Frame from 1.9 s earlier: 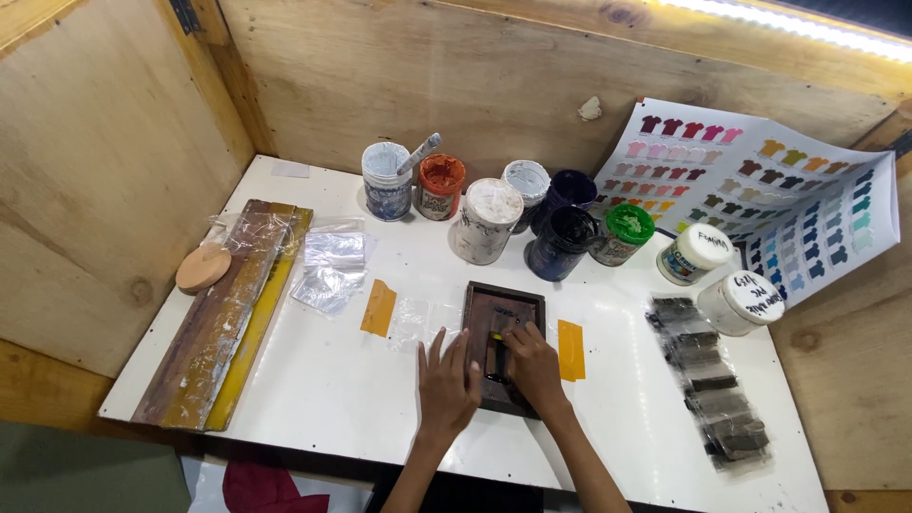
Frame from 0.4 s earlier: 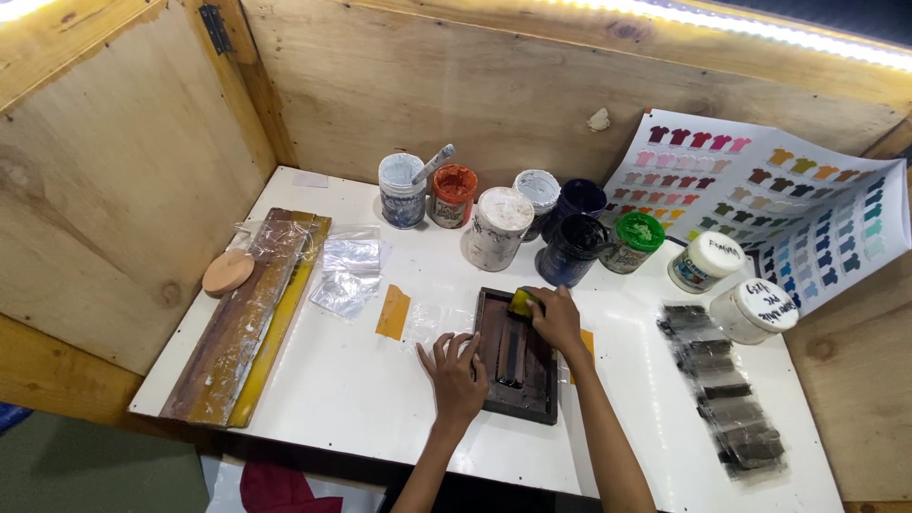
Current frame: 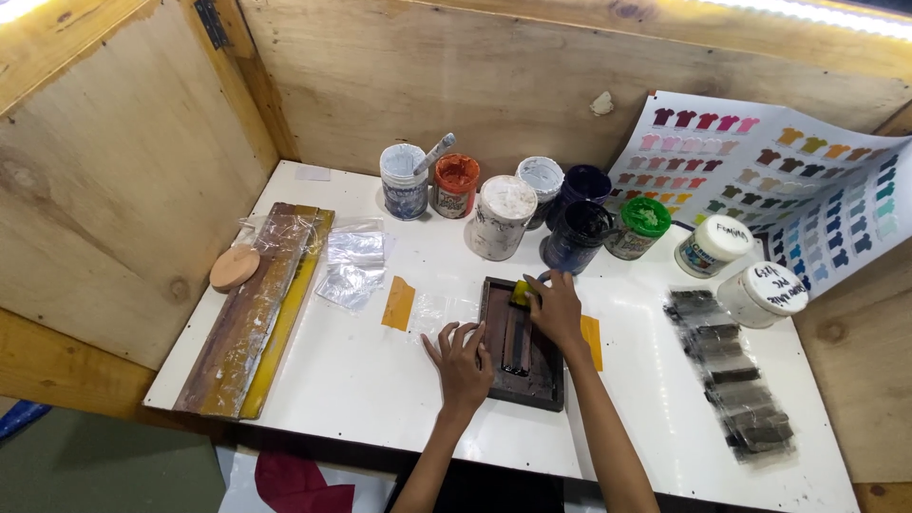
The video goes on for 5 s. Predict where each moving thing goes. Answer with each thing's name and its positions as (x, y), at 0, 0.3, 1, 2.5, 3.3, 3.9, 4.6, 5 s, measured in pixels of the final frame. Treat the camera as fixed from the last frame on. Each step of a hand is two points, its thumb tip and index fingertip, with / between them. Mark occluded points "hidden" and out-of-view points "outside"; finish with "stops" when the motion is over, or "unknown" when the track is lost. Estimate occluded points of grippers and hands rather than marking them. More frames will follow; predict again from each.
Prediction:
small dark wooden screen-printing frame: (520, 343) (520, 343) (519, 342) (564, 338) (594, 345) (589, 347) (567, 343) (558, 340)
small yellow squeegee: (523, 291) (525, 294) (525, 294) (569, 287) (597, 296) (592, 297) (572, 295) (561, 293)
clear plastic bag with black print: (450, 309) (450, 309) (450, 309) (450, 309) (450, 309) (490, 317) (481, 315) (474, 320)
left hand: (480, 348)/(485, 327) (459, 326)/(466, 311) (453, 322)/(451, 304) (451, 322)/(446, 305) (442, 319)/(444, 296) (441, 312)/(434, 292) (421, 311)/(416, 296) (404, 317)/(408, 301)
right hand: (528, 294)/(526, 279) (548, 295)/(558, 276) (549, 320)/(559, 308) (597, 316)/(601, 302) (623, 325)/(626, 310) (618, 325)/(620, 312) (602, 322)/(607, 309) (591, 316)/(596, 305)

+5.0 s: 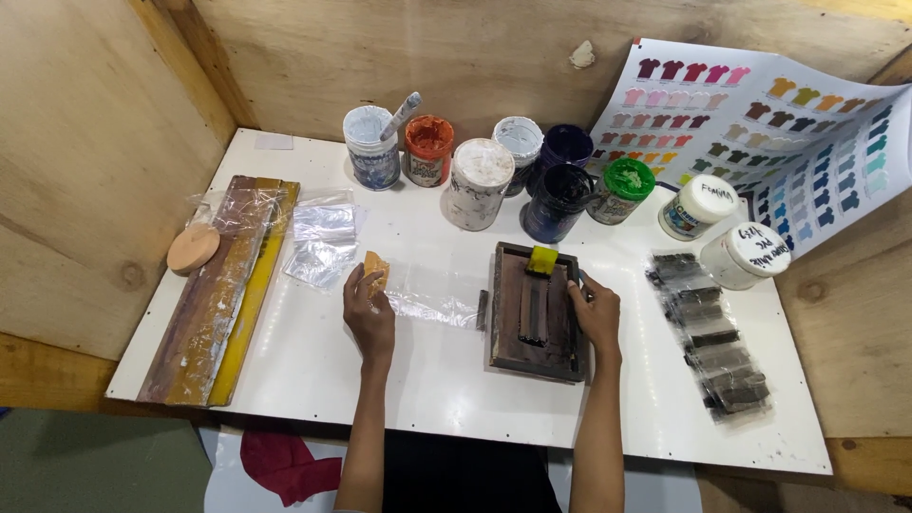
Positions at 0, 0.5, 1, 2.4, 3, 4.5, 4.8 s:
small dark wooden screen-printing frame: (537, 311) (567, 307) (551, 310) (523, 303) stops
small yellow squeegee: (542, 261) (582, 257) (561, 258) (525, 258) (523, 257) (524, 331) (520, 329)
left hand: (377, 294)/(380, 277) (374, 297)/(379, 279) (388, 288)/(394, 278) (417, 295)/(423, 288) (534, 362)/(491, 283) stops
right hand: (572, 284)/(577, 271) (609, 287)/(615, 272) (590, 284)/(596, 269) (554, 275)/(564, 266) (536, 263)/(528, 247) (531, 333)/(528, 325) (530, 330)/(527, 324)

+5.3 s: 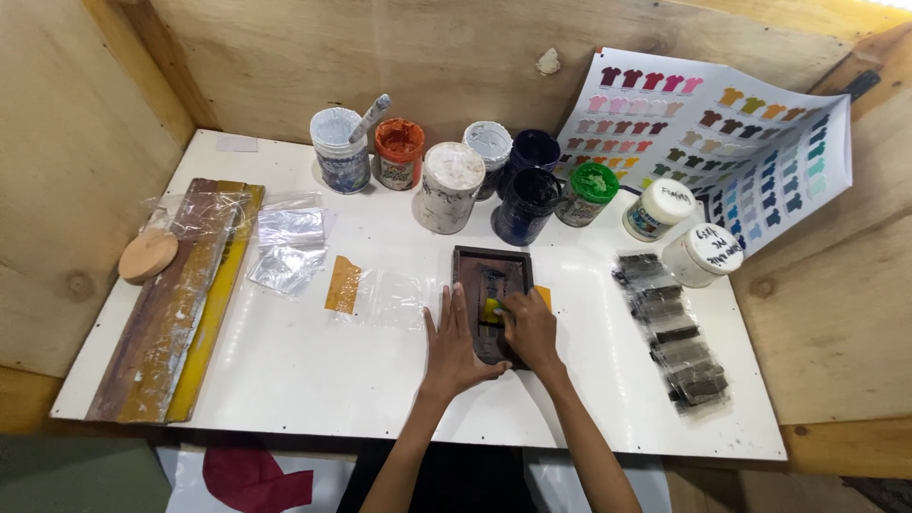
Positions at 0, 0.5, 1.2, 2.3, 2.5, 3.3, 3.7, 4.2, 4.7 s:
small yellow squeegee: (492, 309) (492, 296) (491, 283) (497, 262) (495, 260) (487, 274) (486, 290) (486, 313) (486, 332)
right hand: (504, 312)/(500, 303) (502, 299)/(496, 291) (501, 284)/(498, 274) (505, 263)/(505, 251) (502, 261)/(502, 248) (506, 280)/(493, 270) (508, 296)/(494, 288) (503, 319)/(493, 310) (503, 339)/(492, 327)

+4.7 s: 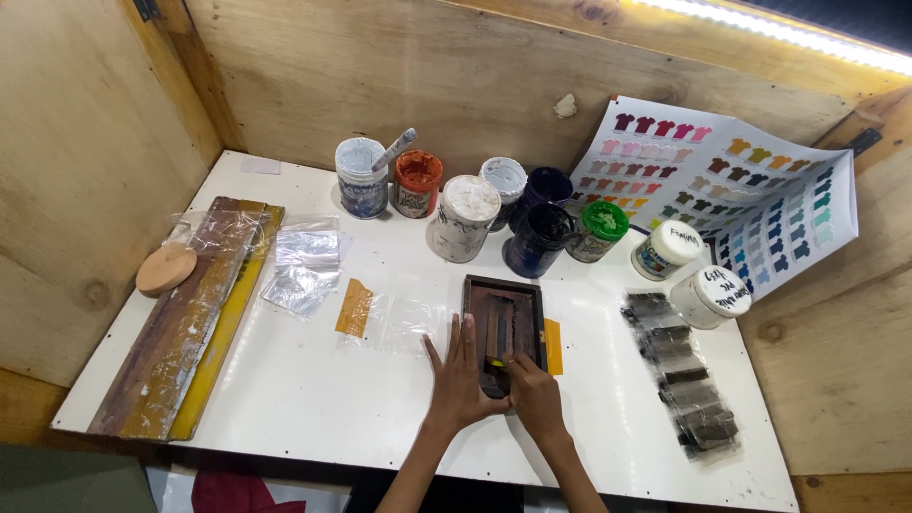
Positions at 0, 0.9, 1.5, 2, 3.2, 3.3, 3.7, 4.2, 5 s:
small yellow squeegee: (496, 363) (505, 362) (501, 338) (501, 318) (519, 280) (517, 283) (511, 284) stops
left hand: (522, 402)/(470, 319) (523, 397)/(471, 319) (524, 398)/(471, 320) (523, 397)/(472, 319) (523, 396)/(472, 318) (522, 397)/(473, 319) (522, 395)/(474, 319) (522, 395)/(474, 319) (406, 310)/(409, 291)
right hand: (513, 371)/(502, 358) (513, 364)/(509, 351) (515, 339)/(510, 330) (514, 318)/(507, 306) (525, 279)/(525, 268) (522, 281)/(523, 269) (520, 283)/(520, 272) (513, 288)/(511, 275) (536, 312)/(543, 307)

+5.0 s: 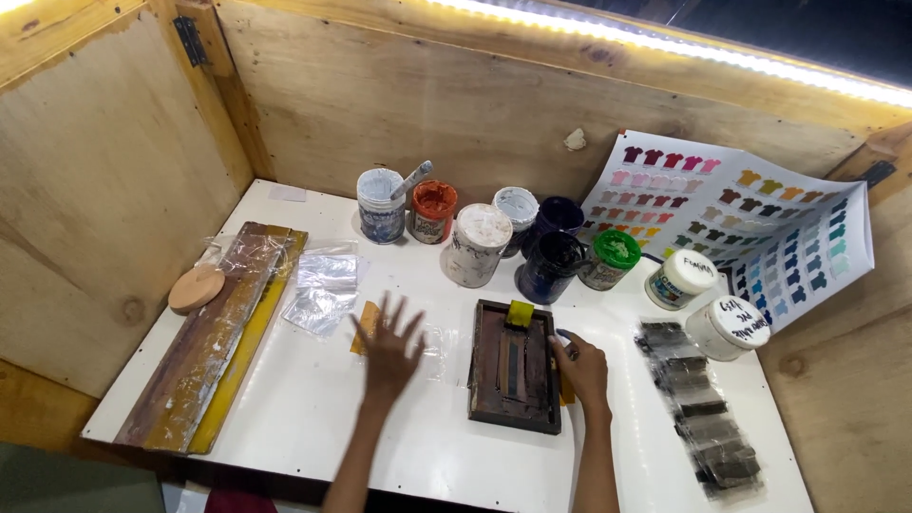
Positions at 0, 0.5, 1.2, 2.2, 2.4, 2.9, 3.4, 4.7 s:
small dark wooden screen-printing frame: (514, 363) (514, 365) (519, 362) (523, 361) (526, 357) (525, 358) (538, 359) (589, 358)
small yellow squeegee: (520, 313) (520, 313) (524, 313) (529, 312) (530, 311) (530, 311) (542, 310) (605, 313)
left hand: (421, 333)/(425, 314) (403, 338)/(406, 329) (402, 340)/(404, 328) (400, 339)/(403, 327) (402, 340)/(403, 328) (401, 339)/(402, 329) (401, 338)/(402, 328) (550, 435)/(539, 383)
right hand: (550, 338)/(557, 334) (542, 343)/(553, 336) (548, 340)/(558, 333) (551, 342)/(559, 334) (550, 340)/(557, 332) (552, 341)/(560, 331) (562, 344)/(568, 332) (619, 348)/(613, 358)

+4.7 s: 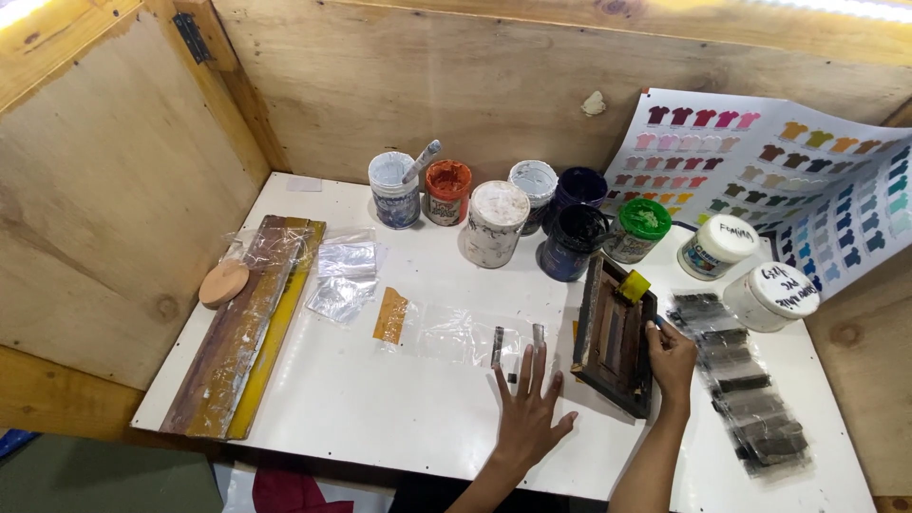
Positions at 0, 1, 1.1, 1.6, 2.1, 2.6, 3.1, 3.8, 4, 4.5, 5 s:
small dark wooden screen-printing frame: (616, 335) (615, 336) (616, 334) (622, 335) (621, 336) (605, 344) (601, 342) (600, 342) (603, 341) (606, 342) (577, 343)
small yellow squeegee: (633, 286) (634, 290) (635, 289) (645, 290) (644, 290) (617, 292) (614, 291) (616, 292) (618, 290) (623, 292) (586, 288)
left hand: (578, 414)/(563, 363) (554, 369)/(554, 372) (559, 367)/(559, 370) (580, 370)/(577, 371) (440, 341)/(432, 322) (425, 344)/(416, 326) (426, 343)/(424, 328) (424, 346)/(410, 315) (427, 341)/(424, 327) (411, 339)/(412, 325) (400, 338)/(400, 327)
right hand: (649, 323)/(643, 334) (652, 329)/(652, 317) (653, 328)/(653, 316) (660, 329)/(660, 319) (659, 329)/(659, 321) (644, 329)/(645, 319) (639, 327)/(641, 316) (640, 327)/(641, 316) (641, 327)/(642, 315) (647, 329)/(649, 316) (615, 321)/(618, 308)

